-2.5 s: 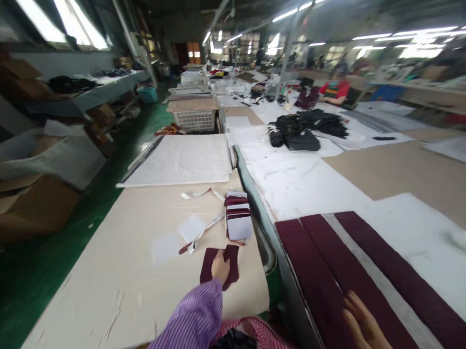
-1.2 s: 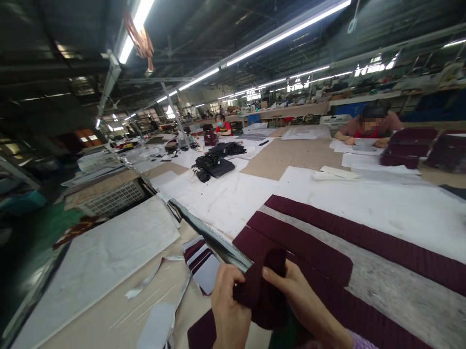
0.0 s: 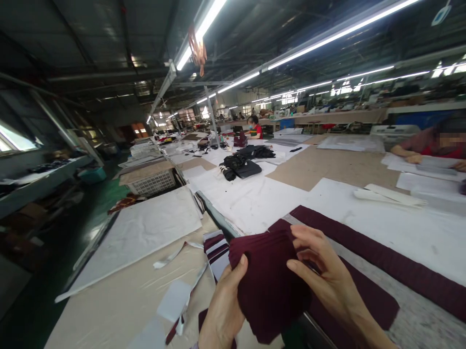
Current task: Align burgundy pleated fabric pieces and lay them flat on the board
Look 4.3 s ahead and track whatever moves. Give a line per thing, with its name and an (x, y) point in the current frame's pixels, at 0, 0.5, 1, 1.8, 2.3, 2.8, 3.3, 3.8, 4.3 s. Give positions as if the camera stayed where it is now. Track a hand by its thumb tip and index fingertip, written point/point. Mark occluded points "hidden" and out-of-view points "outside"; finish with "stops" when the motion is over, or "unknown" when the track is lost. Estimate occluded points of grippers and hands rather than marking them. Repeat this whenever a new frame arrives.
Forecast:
stack of burgundy fabric pieces: (269, 282) (269, 295) (264, 280) (258, 276) (253, 267) (257, 277) (260, 279) (262, 288) (258, 283)
left hand: (249, 254)/(257, 248) (243, 266)/(248, 260) (251, 276)/(245, 247) (245, 267)/(240, 243) (222, 250)/(239, 237) (218, 255)/(238, 243) (247, 278)/(244, 256) (248, 284)/(247, 268) (246, 277)/(245, 263)
right hand: (290, 256)/(290, 234) (289, 269)/(282, 258) (278, 269)/(280, 279) (271, 264)/(274, 273) (269, 261)/(272, 274) (270, 264)/(273, 270) (271, 269)/(268, 266) (280, 261)/(278, 247) (273, 265)/(284, 277)

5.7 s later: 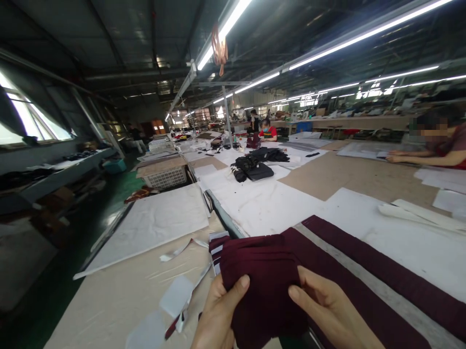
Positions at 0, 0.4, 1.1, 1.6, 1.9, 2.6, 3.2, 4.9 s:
stack of burgundy fabric pieces: (264, 287) (265, 294) (268, 298) (270, 314) (263, 308) (258, 300) (258, 305) hidden
left hand: (249, 278)/(248, 264) (250, 279)/(247, 265) (253, 283)/(252, 272) (270, 300)/(274, 280) (254, 293)/(256, 281) (245, 286)/(246, 274) (245, 292)/(246, 283) unknown
right hand: (288, 286)/(292, 307) (290, 302)/(293, 315) (288, 288)/(296, 307) (279, 287)/(275, 271) (289, 294)/(286, 289) (285, 297)/(289, 314) (285, 300)/(276, 270) unknown

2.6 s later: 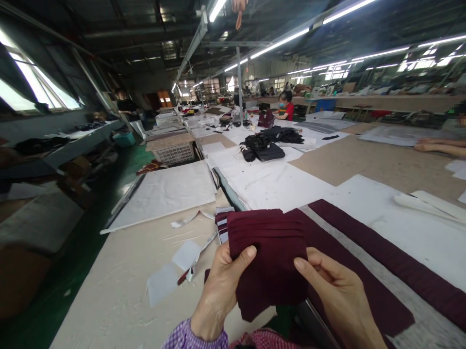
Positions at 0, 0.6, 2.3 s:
right hand: (294, 260)/(296, 274) (297, 262)/(287, 238) unknown

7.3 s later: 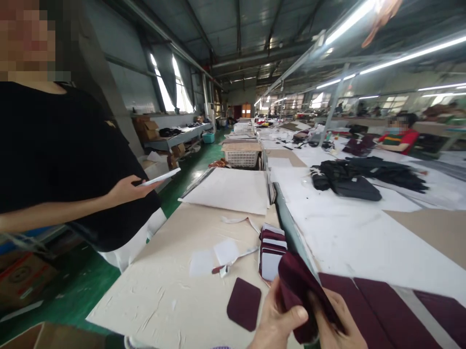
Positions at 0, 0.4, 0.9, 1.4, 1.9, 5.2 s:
stack of burgundy fabric pieces: (304, 294) (302, 298) (323, 295) (305, 278) (312, 273) (333, 268)
left hand: (308, 315)/(300, 276) (290, 289)/(293, 278) (310, 284)/(313, 277) (298, 268)/(300, 262) (305, 275)/(304, 273) (320, 296)/(307, 272)

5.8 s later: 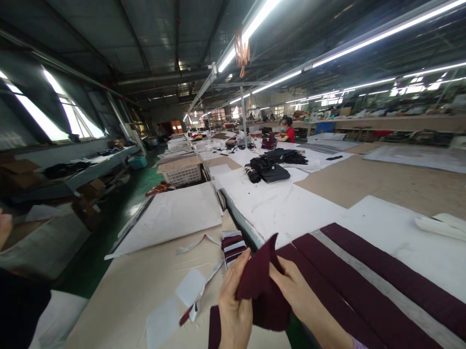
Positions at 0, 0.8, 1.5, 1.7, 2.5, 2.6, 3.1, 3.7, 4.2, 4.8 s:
stack of burgundy fabric pieces: (264, 287) (251, 282) (249, 281) (253, 287) (253, 283) (253, 284) (253, 289) (255, 299) (249, 290) (251, 296)
left hand: (253, 270)/(247, 258) (239, 268)/(237, 265) (239, 268)/(241, 259) (242, 277)/(243, 267) (232, 267)/(237, 264) (224, 262)/(238, 256) (217, 263)/(241, 257) (245, 293)/(244, 277) (239, 282)/(237, 268) (240, 289)/(240, 274)
right hand: (264, 258)/(256, 266) (264, 255)/(262, 258) (272, 262)/(271, 250) (271, 268)/(270, 257) (267, 284)/(259, 267) (267, 285)/(259, 267) (268, 285)/(261, 275) (269, 279)/(268, 261) (267, 280)/(264, 284) (268, 276)/(269, 256)

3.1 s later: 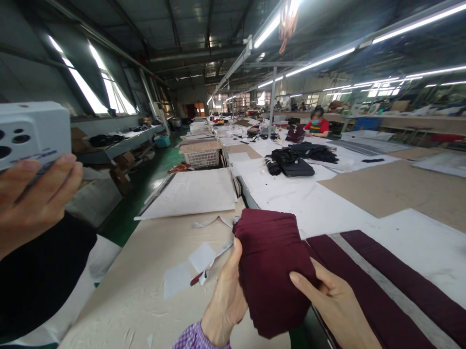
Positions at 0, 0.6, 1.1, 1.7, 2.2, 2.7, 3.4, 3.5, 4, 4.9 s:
stack of burgundy fabric pieces: (275, 270) (277, 279) (270, 270) (273, 275) (273, 278) (267, 272) (274, 280) (270, 276) (268, 275) (271, 280)
left hand: (241, 240)/(265, 239) (268, 271)/(267, 257) (262, 261)/(260, 248) (263, 267)/(263, 254) (263, 269)/(263, 253) (258, 263)/(255, 250) (263, 274)/(263, 258) (259, 268)/(258, 254) (258, 267)/(256, 256) (263, 273)/(265, 258)
right hand: (291, 270)/(282, 261) (292, 265)/(292, 249) (290, 265)/(284, 268) (291, 262)/(293, 244) (294, 268)/(295, 253) (289, 275)/(289, 291) (300, 257)/(296, 242) (300, 262)/(297, 246) (292, 267)/(290, 271) (296, 262)/(290, 245)

